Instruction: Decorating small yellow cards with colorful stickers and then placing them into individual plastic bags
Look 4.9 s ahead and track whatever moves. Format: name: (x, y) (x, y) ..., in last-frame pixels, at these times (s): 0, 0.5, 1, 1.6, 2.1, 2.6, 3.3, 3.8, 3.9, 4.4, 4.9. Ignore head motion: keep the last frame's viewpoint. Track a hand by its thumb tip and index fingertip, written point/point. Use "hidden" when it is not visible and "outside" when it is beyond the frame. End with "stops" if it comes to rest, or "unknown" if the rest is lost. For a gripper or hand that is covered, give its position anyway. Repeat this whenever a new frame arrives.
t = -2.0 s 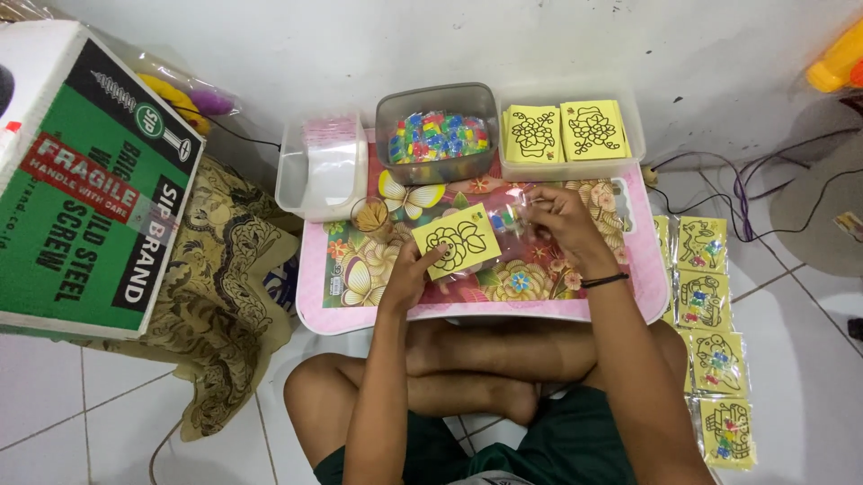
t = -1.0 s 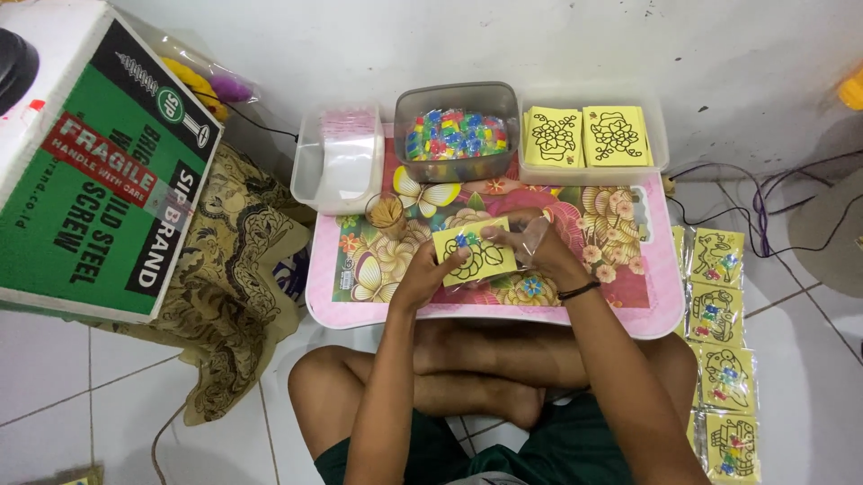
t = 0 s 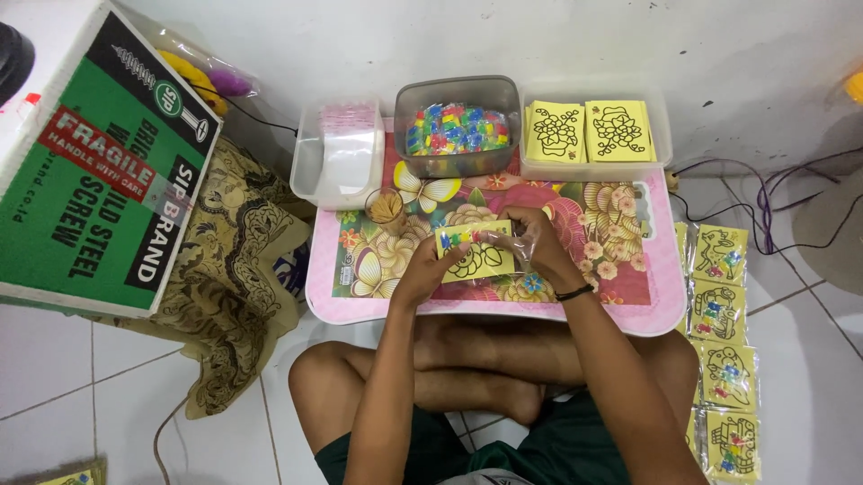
yellow flower card in a clear plastic bag: (476, 251) (474, 245) (475, 248) (461, 228) (481, 226) (464, 246) (470, 234) stops
small packet of colorful stickers: (464, 238) (456, 233) (460, 234) (442, 224) hidden hidden (453, 224) stops
left hand: (462, 247)/(466, 242) (453, 241)/(459, 239) (460, 244)/(466, 243) (450, 229)/(455, 232) (457, 243)/(461, 228) (457, 239)/(466, 233) stops
right hand: (485, 239)/(494, 237) (496, 250)/(505, 244) (498, 250)/(514, 244) (525, 165)/(526, 156) (402, 226)/(391, 219) (401, 213)/(402, 209) (497, 169)/(501, 171) (578, 201)/(584, 203) (584, 187)/(593, 196) (581, 196)/(585, 198) (507, 233)/(513, 223)

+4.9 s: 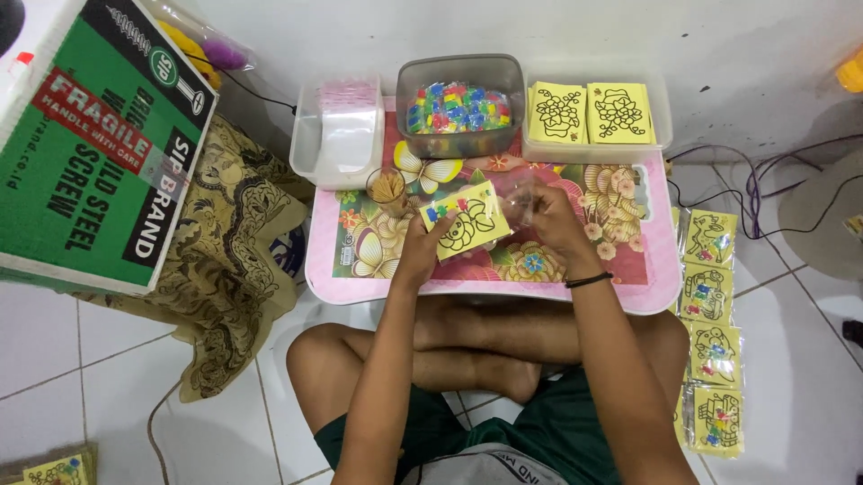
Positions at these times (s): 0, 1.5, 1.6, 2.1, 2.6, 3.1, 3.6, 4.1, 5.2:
yellow flower card in a clear plastic bag: (465, 220) (482, 246) (482, 246) (487, 246) (494, 238) (498, 246) (491, 247) (494, 240) (563, 208)
small packet of colorful stickers: (446, 210) (466, 255) (465, 255) (469, 255) (477, 251) (486, 262) (476, 262) (478, 255) (547, 225)
left hand: (455, 213)/(456, 217) (462, 219)/(455, 187) (461, 219)/(454, 186) (466, 224)/(468, 198) (465, 224)/(464, 197) (465, 230)/(472, 220) (458, 223)/(458, 221) (463, 220)/(465, 225) (455, 211)/(461, 219)
right hand: (504, 214)/(509, 203) (504, 227)/(505, 199) (503, 227)/(503, 205) (507, 224)/(508, 206) (518, 216)/(521, 219) (516, 219)/(521, 220) (511, 219)/(514, 223) (515, 211)/(517, 219) (584, 210)/(588, 197)

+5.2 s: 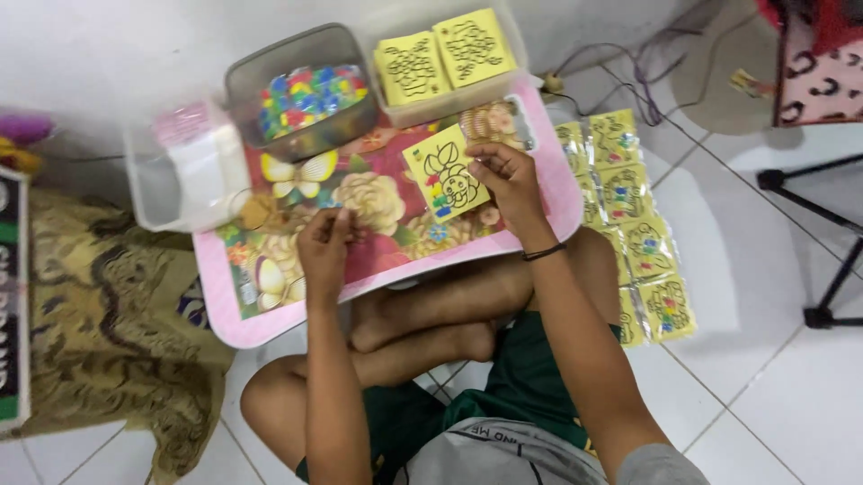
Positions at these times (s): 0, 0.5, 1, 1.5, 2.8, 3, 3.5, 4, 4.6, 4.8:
yellow flower card in a clear plastic bag: (446, 172) (633, 145) (625, 196) stops
small packet of colorful stickers: (437, 195) (613, 161) (615, 208) hidden hidden hidden hidden hidden hidden hidden
clear plastic bag: hidden hidden hidden hidden hidden hidden (198, 165) (201, 167) (260, 134) (333, 203)
left hand: (342, 212)/(352, 218) (342, 215)/(351, 218) (341, 216)/(351, 219) (339, 217)/(348, 220) (357, 222)/(365, 224) (355, 220)/(363, 221) (357, 224)/(358, 238) (354, 229)/(354, 242) (336, 212)/(358, 213) (295, 222)/(333, 200)
right hand: (466, 168)/(467, 153) (652, 154)/(661, 136) (649, 201)/(655, 190) (633, 196)/(639, 181) (354, 90)/(333, 64) (232, 147)/(209, 133) (225, 183)/(226, 177) (222, 184)/(226, 169) (271, 166)/(274, 162) (355, 212)/(353, 208)

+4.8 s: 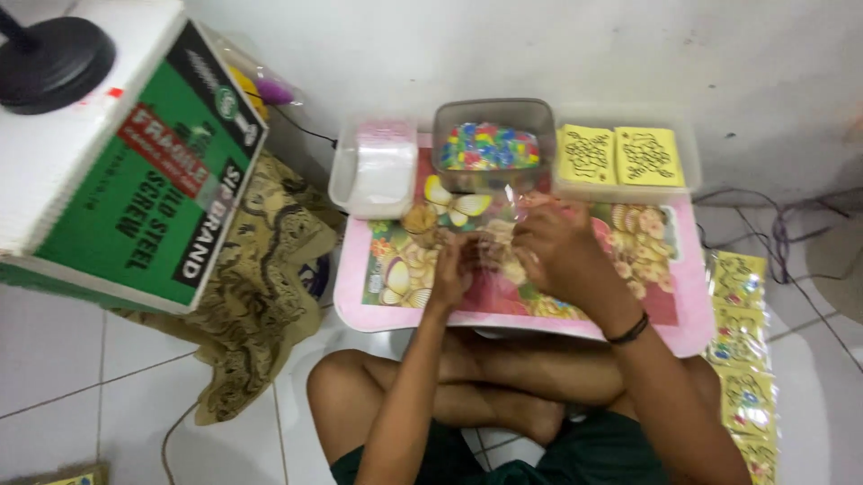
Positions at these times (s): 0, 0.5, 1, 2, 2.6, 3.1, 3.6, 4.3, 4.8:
clear plastic bag: (502, 236) (507, 260) (509, 258) (510, 273) (516, 275) (513, 273) (516, 267) (509, 264) (505, 267)
yellow card with flower bouquet drawing: (587, 155) (587, 155) (587, 155) (587, 155) (587, 155) (587, 155) (590, 154) (621, 144) (579, 186)
left hand: (455, 238)/(486, 232) (487, 241)/(494, 249) (499, 248)/(505, 258) (508, 256)/(501, 260) (511, 262)/(508, 268) (513, 266)/(506, 268) (514, 265)/(509, 268) (507, 261)/(502, 265) (505, 264)/(499, 266)
right hand: (518, 250)/(516, 245) (536, 236)/(548, 205) (529, 244)/(539, 193) (527, 251)/(526, 211) (532, 237)/(532, 239) (624, 174)/(609, 181) (600, 185)/(595, 157) (671, 151)/(658, 147) (583, 212)/(599, 180)

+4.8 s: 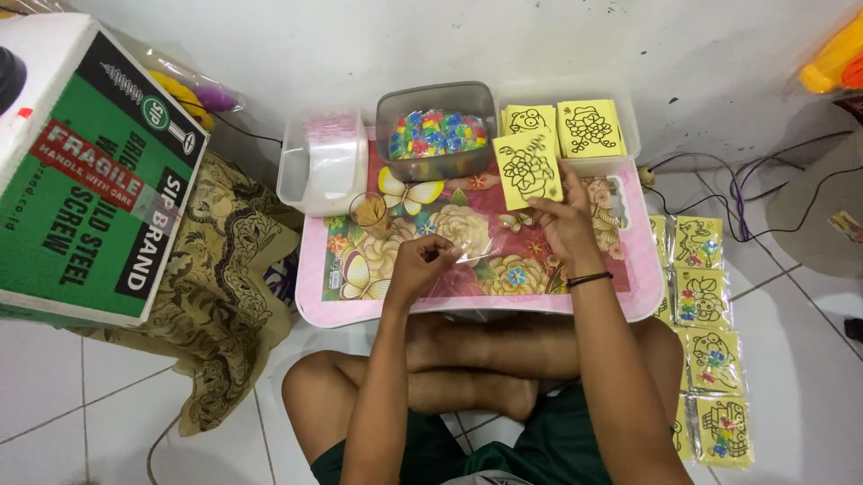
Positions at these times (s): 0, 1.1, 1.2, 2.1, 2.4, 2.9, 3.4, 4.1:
clear plastic bag: (461, 256) (465, 262) (465, 267) (465, 273) (464, 276) (467, 274) stops
yellow card with flower bouquet drawing: (527, 168) (502, 208) (500, 212) (498, 217) (486, 234) (477, 248) (469, 265) (471, 281)
right hand: (532, 194)/(546, 161) (520, 204)/(537, 185) (517, 207)/(532, 187) (515, 212)/(528, 190) (505, 218)/(508, 202) (501, 225)/(497, 200) (493, 248)/(484, 234) (493, 258)/(481, 244)

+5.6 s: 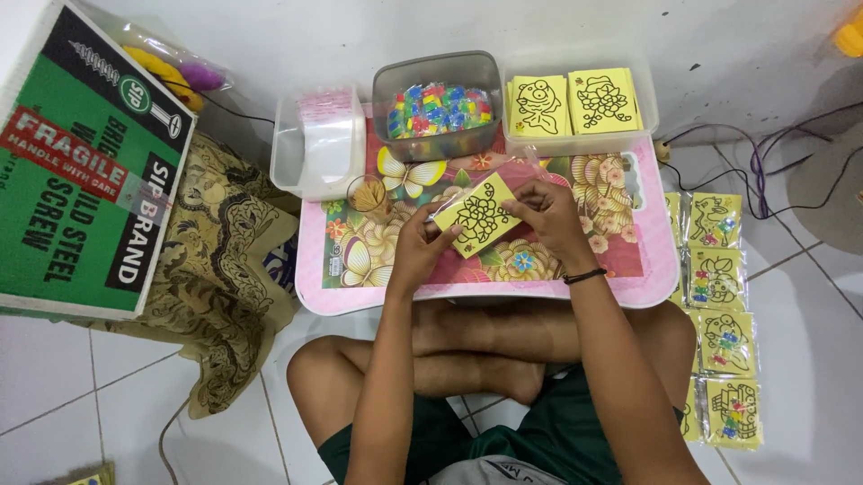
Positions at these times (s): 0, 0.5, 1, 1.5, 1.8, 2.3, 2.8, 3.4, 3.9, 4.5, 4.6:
clear plastic bag: (481, 213) (463, 220) (462, 213) (456, 213) (461, 212) (456, 213) (457, 215) (454, 213) (457, 224) stops
yellow card with flower bouquet drawing: (479, 214) (457, 222) (454, 218) (451, 216) (457, 216) (453, 215) (453, 217) (448, 217) (449, 227) (454, 230) (455, 231)
small packet of colorful stickers: hidden hidden hidden hidden hidden hidden (427, 101) (520, 135) (515, 198) (474, 210) (464, 212)
left hand: (463, 229)/(453, 203) (442, 219)/(432, 202) (438, 221)/(435, 208) (434, 218)/(430, 198) (437, 218)/(436, 204) (434, 218)/(437, 206) (434, 218)/(436, 208) (431, 215)/(431, 214) (431, 221)/(432, 221) stops
right hand: (506, 205)/(511, 201) (502, 207)/(498, 206) (519, 196)/(513, 203) (557, 132)/(551, 130) (432, 106)/(428, 91) (428, 114)/(411, 105) (439, 103)/(422, 93) (538, 125)/(535, 117) (528, 195)/(522, 186) (486, 208)/(501, 188) (476, 214)/(502, 188)

